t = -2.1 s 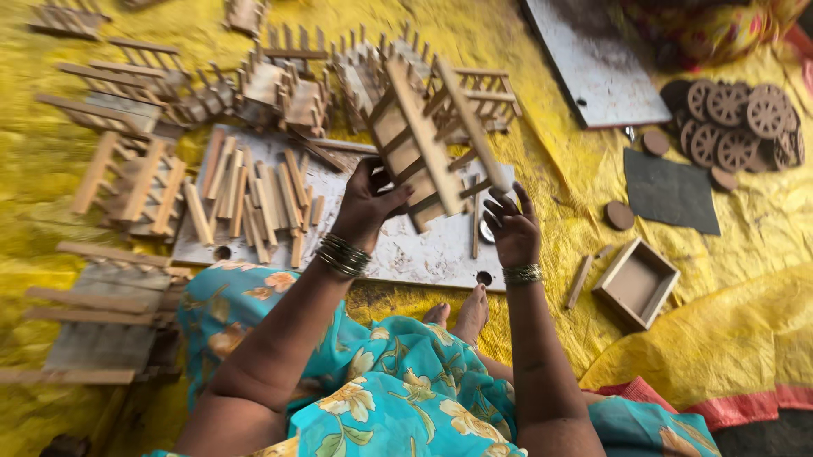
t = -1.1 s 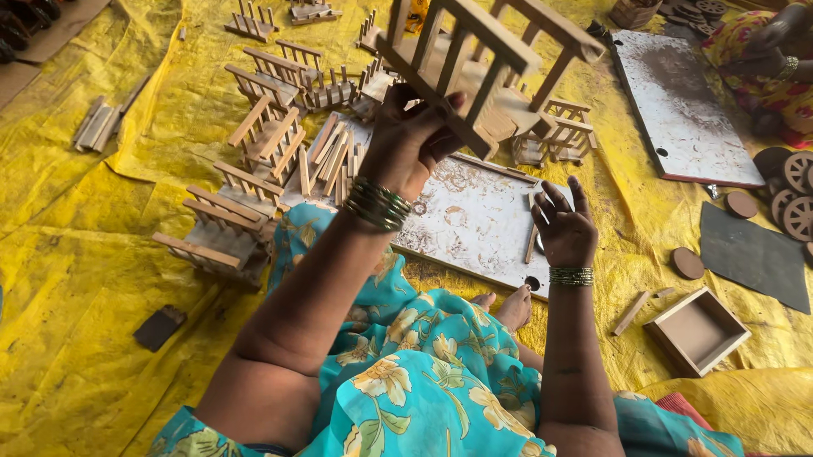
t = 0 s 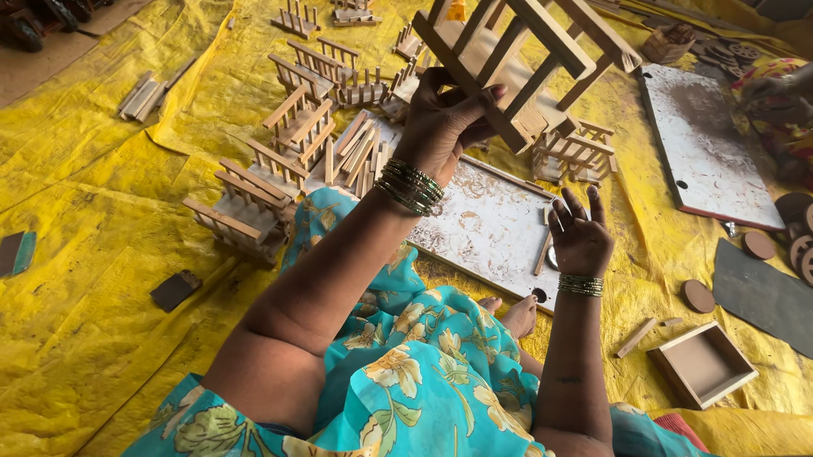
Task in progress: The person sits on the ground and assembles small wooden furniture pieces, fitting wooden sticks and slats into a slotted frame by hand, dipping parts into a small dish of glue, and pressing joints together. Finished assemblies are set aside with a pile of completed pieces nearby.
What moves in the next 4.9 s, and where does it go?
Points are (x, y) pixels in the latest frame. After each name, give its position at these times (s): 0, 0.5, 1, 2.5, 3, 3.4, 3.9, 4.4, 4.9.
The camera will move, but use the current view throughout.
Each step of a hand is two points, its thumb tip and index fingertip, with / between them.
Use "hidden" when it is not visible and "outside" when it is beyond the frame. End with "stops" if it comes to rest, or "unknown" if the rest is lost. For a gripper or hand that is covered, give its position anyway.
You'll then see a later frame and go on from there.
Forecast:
wooden cart frame with two side rails: (521, 71) (479, 120) (229, 106) (224, 143) (214, 148) stops
left hand: (493, 96)/(473, 78) (459, 155)/(443, 143) (227, 138)/(214, 132) (216, 155)/(218, 150) (191, 148)/(197, 153) (149, 122)/(150, 122) (370, 138)/(376, 148) (393, 148)/(404, 159) (403, 156)/(413, 165)

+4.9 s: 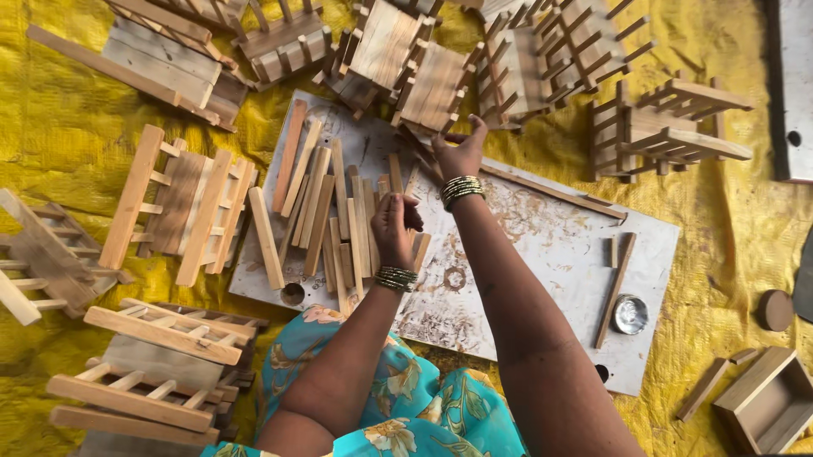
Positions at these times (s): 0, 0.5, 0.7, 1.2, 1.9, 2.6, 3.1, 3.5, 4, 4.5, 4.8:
wooden base with two rows of upright pegs: (434, 86) (434, 86) (436, 90) (452, 116) (557, 280) (570, 305) stops
pale wooden stick: hidden hidden hidden hidden hidden hidden hidden (351, 192) (354, 202) (486, 289) (470, 276)
pale wooden stick: hidden hidden hidden hidden hidden hidden hidden (371, 207) (381, 231) (515, 322) (516, 350)
left hand: (395, 195)/(414, 206) (398, 199)/(414, 211) (397, 198)/(414, 210) (398, 194)/(415, 205) (374, 231)/(386, 243) (356, 254)/(368, 259) (359, 247)/(344, 238) (385, 243)/(354, 219) (382, 234)/(364, 216) (489, 299)/(480, 282) (474, 284)/(463, 261)
right hand: (432, 125)/(473, 102) (439, 126)/(468, 117) (441, 121)/(465, 117) (465, 159)/(477, 156) (560, 309)/(576, 297) (565, 322)/(588, 313) (602, 338)/(608, 310) outside/(799, 428) outside outside outside

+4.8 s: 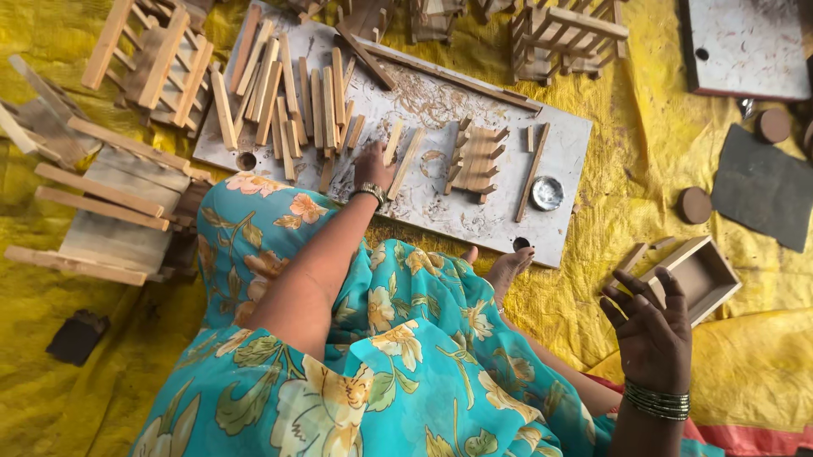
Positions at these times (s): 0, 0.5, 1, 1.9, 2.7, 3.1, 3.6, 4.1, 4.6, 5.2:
left hand: (401, 159)/(388, 134) (393, 173)/(394, 148) (397, 176)/(399, 149) (388, 164)/(365, 131) (356, 173)/(360, 172) (355, 178)/(359, 177) (360, 181)/(363, 181) (366, 181)/(368, 181) (389, 175)/(391, 175) (404, 178)/(408, 180)
right hand: (644, 303)/(658, 271) (636, 298)/(644, 270) (634, 298)/(641, 267) (583, 268)/(592, 246) (543, 231)/(533, 209) (520, 220)/(530, 199) (515, 218)/(523, 202) (545, 212)/(548, 196) (535, 180)/(532, 148) (484, 127)/(462, 99)

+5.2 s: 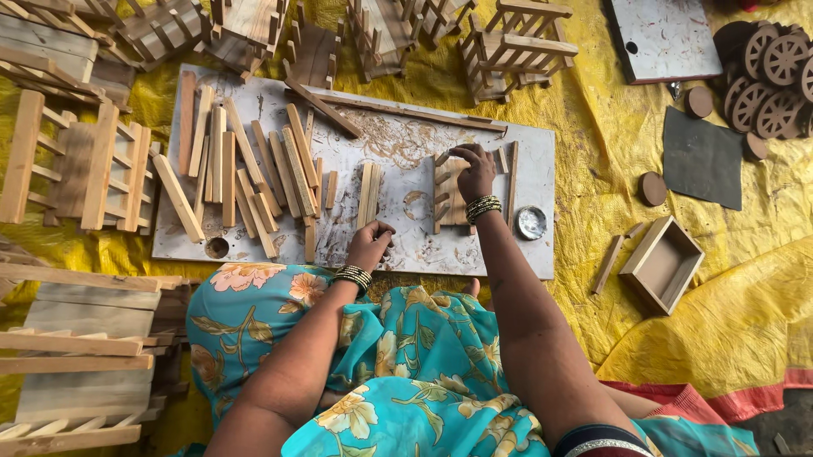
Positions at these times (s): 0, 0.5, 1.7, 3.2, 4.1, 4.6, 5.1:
right hand: (468, 164)/(441, 141) (471, 168)/(445, 142) (476, 187)/(447, 165) (473, 211)/(450, 196) (485, 204)/(457, 190) (482, 219)/(452, 199) (476, 227)/(451, 201)

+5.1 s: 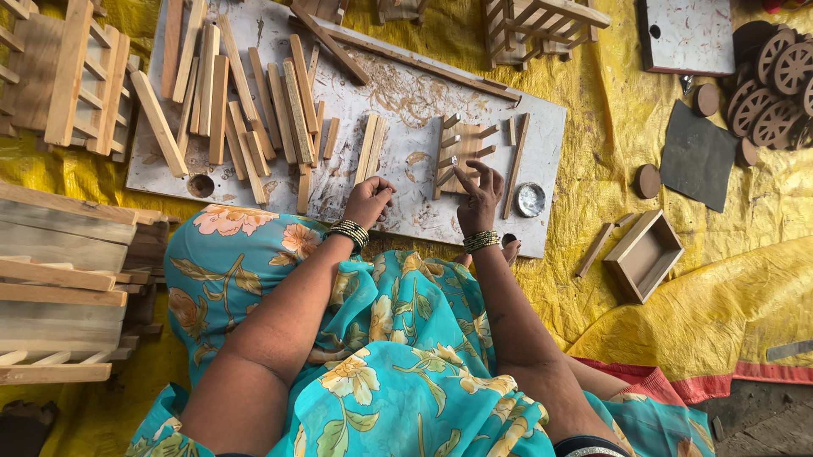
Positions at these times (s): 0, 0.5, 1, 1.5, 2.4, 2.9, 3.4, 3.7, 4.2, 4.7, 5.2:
left hand: (394, 186)/(398, 188) (392, 192)/(393, 192) (391, 194)/(393, 194) (391, 194)/(393, 195) (389, 195)/(392, 194) (390, 195)/(392, 194) (440, 190)/(438, 171) (441, 189)/(440, 178) stops
right hand: (471, 195)/(450, 165) (449, 174)/(481, 148) (441, 179)/(470, 152) (443, 181)/(469, 153) (442, 181)/(468, 155) (446, 185)/(459, 159) (452, 189)/(467, 160) (451, 193)/(465, 163) (459, 202)/(453, 174) (469, 209)/(460, 178) (470, 212)/(453, 184)

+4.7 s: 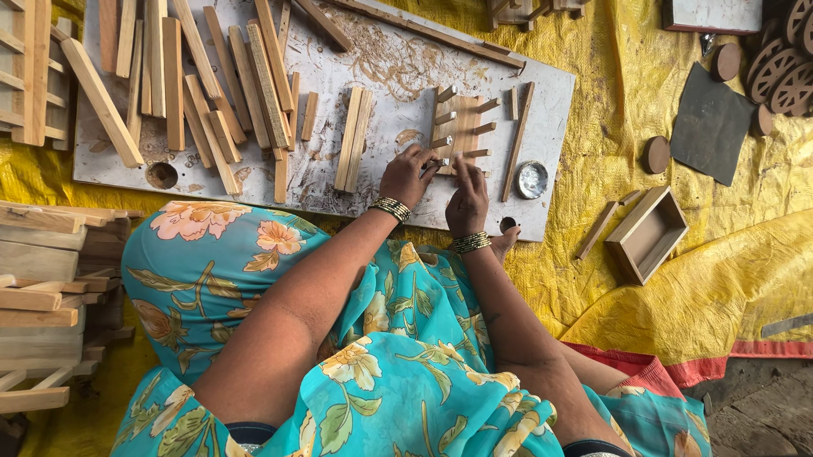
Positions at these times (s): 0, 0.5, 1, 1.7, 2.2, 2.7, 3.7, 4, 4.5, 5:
left hand: (441, 165)/(436, 158) (440, 168)/(436, 158) (438, 170)/(437, 155) (413, 161)/(418, 142) (355, 204)/(360, 180) (398, 337)/(403, 300) (419, 259)/(410, 232) (418, 247)/(397, 229) (439, 230)/(404, 222) (469, 269)/(462, 255)
right hand: (465, 187)/(456, 154) (465, 191)/(447, 161) (477, 186)/(467, 164) (503, 171)/(496, 142) (671, 245)/(721, 204) (768, 266)/outside (557, 216)/(579, 173) (532, 201)/(552, 158) (540, 201)/(560, 164) (576, 221)/(596, 186)

